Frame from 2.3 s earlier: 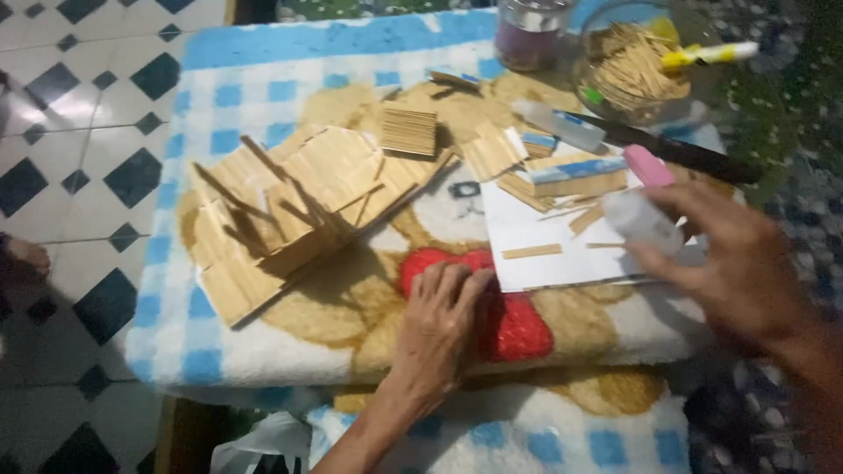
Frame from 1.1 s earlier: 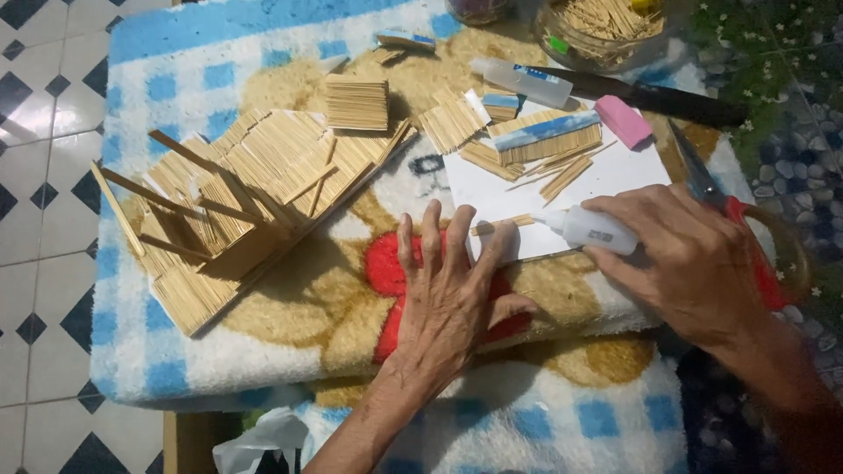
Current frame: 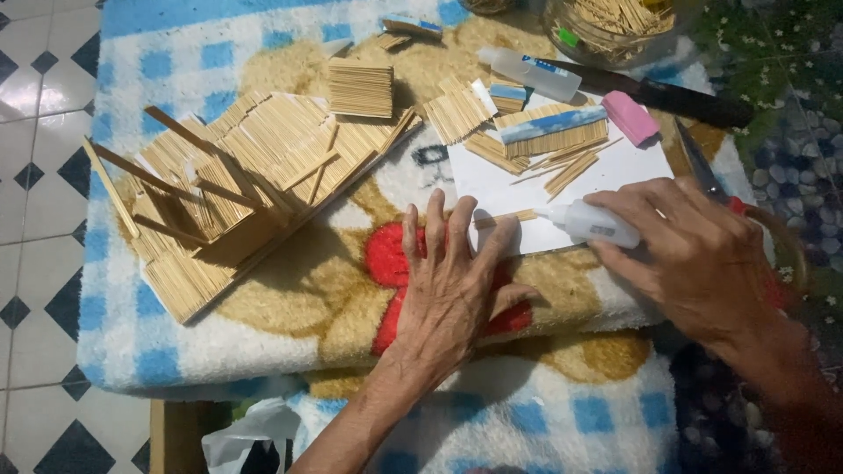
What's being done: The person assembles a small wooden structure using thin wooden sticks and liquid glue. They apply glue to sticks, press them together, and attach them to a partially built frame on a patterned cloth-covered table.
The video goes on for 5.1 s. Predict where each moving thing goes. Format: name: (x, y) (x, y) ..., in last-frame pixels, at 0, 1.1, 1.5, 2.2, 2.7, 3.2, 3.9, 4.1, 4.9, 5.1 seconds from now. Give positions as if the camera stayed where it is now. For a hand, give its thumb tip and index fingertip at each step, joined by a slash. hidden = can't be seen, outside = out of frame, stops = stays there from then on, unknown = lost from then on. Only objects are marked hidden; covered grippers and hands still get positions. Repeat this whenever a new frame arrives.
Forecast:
small white glue bottle: (594, 222) (592, 219) (531, 195) (478, 190) (468, 124) outside (286, 13) stops
thin wooden stick: (506, 215) (504, 215) (502, 216) (499, 216) (501, 214) (496, 213) (496, 215) (493, 214) (487, 218) (485, 218)
thin wooden stick: (506, 221) (504, 220) (502, 221) (499, 221) (501, 220) (496, 219) (495, 219) (493, 220) (486, 223) (484, 224)
left hand: (540, 295)/(510, 219) (536, 285)/(505, 221) (535, 286)/(509, 211) (528, 279)/(499, 221) (530, 283)/(501, 216) (520, 281)/(498, 215) (527, 282)/(496, 218) (524, 283)/(500, 213) (456, 250)/(446, 219) (457, 251)/(446, 218)
right hand: (599, 232)/(593, 195) (591, 235)/(596, 192) (558, 205)/(531, 167) (508, 189)/(488, 171) (505, 148)/(493, 101) outside (443, 100)/(446, 102) (503, 190)/(500, 185) (493, 216)/(500, 211) (485, 204)/(507, 212)

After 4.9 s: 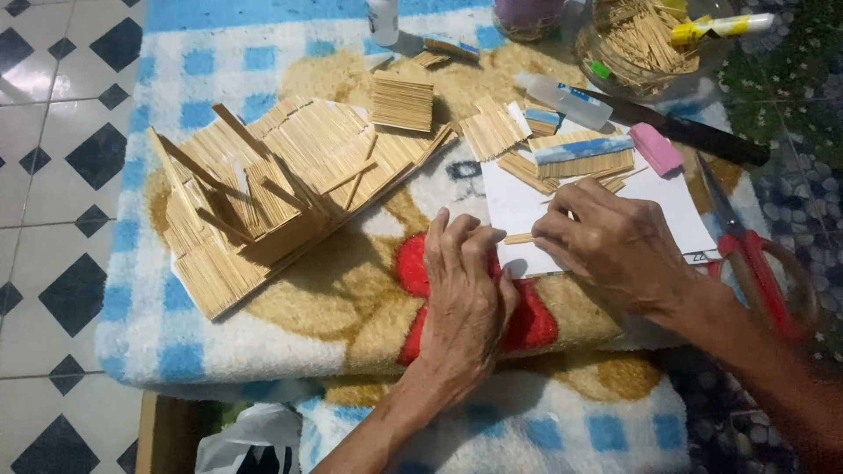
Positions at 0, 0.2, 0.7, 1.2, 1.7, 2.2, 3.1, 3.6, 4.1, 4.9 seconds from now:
thin wooden stick: (527, 236) (527, 236) (524, 237) (520, 236) (520, 237) (521, 233) (522, 233) (521, 229) (536, 209) (458, 203)
left hand: (496, 265)/(495, 234) (498, 266)/(495, 234) (485, 272)/(498, 236) (493, 278)/(505, 264) (502, 283)/(511, 268) (494, 276)/(507, 267) (489, 279)/(506, 266) (493, 285)/(508, 265) (498, 292)/(508, 270) (500, 312)/(519, 294)
right hand: (535, 235)/(542, 230) (530, 222)/(551, 231) (532, 235)/(545, 235) (538, 230)/(549, 241) (534, 221)/(555, 238) (540, 207)/(548, 219) (544, 209)/(549, 217) (568, 228)/(547, 208) (546, 203)/(554, 193) (471, 199)/(478, 192)

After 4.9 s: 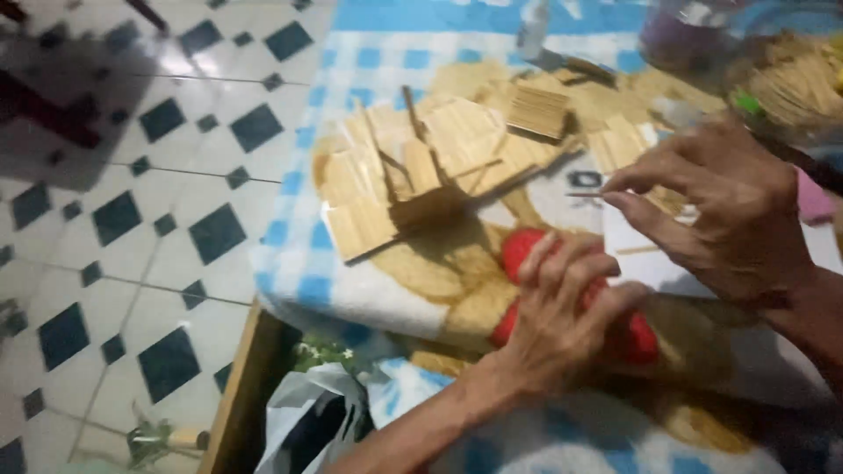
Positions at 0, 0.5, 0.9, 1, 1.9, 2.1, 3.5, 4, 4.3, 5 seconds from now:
thin wooden stick: (595, 195) (408, 180) (392, 176) (393, 169) (391, 166) (390, 166) (391, 162) (406, 158) (414, 157) (415, 157)
left hand: (618, 299)/(641, 285) (312, 202)/(309, 176) (367, 200)/(349, 173) (375, 195)/(356, 170) (384, 176)/(371, 167) (385, 177)/(370, 168) (383, 174)/(370, 172) (381, 174)/(371, 175) (387, 176)/(376, 178) (397, 169)/(384, 166)
right hand: (609, 194)/(618, 188) (423, 146)/(445, 156) (404, 143)/(429, 150) (403, 142)/(417, 148) (400, 129)/(422, 134) (401, 125)/(415, 126) (397, 127)/(418, 128) (459, 111)/(461, 103) (596, 145)/(600, 136) (669, 246)/(668, 240)

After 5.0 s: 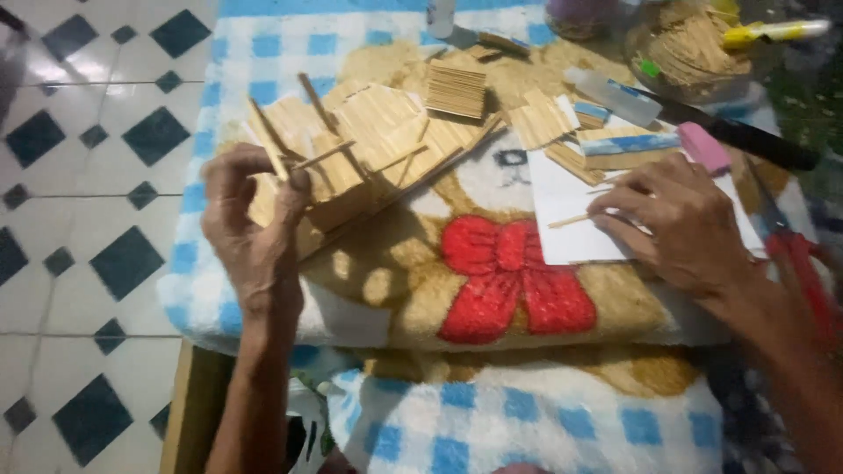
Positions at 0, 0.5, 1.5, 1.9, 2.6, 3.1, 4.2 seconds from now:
right hand: (598, 215)/(596, 210) (595, 219)/(601, 216) (604, 210)/(605, 195) (590, 255)/(586, 212) (585, 252)/(591, 217) (591, 248)/(589, 216) (592, 227)/(595, 219)

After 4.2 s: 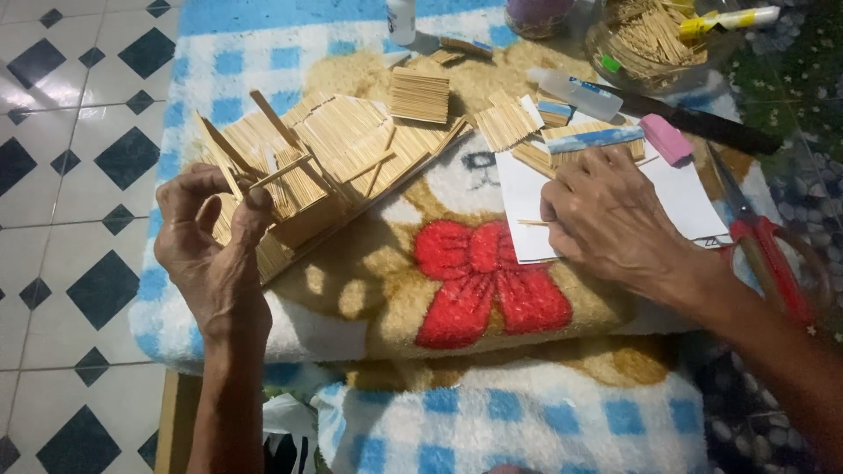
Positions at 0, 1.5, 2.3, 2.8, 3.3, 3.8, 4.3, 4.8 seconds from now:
thin wooden stick: (539, 222) (524, 220) (523, 222) (534, 206) (365, 195) (317, 184) (310, 176) (348, 219)
left hand: (254, 194)/(242, 190) (249, 196)/(238, 191) (252, 195)/(238, 188) (256, 192)/(233, 193) (244, 199)/(232, 201) stops
right hand: (558, 224)/(560, 216) (543, 199)/(546, 205) (542, 218)/(543, 217) (541, 204)/(536, 212) (381, 197)/(381, 181) (327, 189)/(325, 171) (324, 160)/(317, 148) (364, 219)/(374, 209)

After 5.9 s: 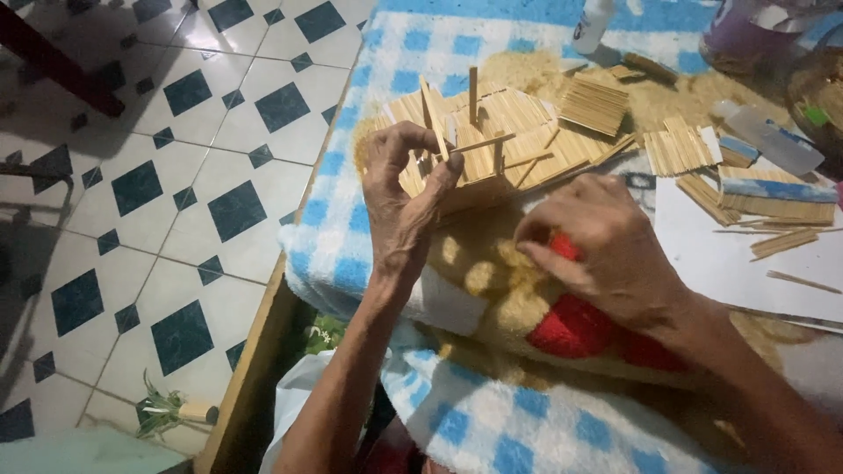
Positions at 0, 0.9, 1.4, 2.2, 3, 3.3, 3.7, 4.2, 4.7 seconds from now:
thin wooden stick: (519, 229) (512, 164) (484, 159) (481, 155) (475, 160) stops
right hand: (522, 251)/(527, 236) (488, 176)/(500, 170) (472, 171)/(480, 173) (472, 165)/(471, 181) (468, 169)/(462, 183) (468, 176)/(466, 177) (469, 183)/(474, 179) (502, 194)/(487, 185) (484, 151)/(500, 122)

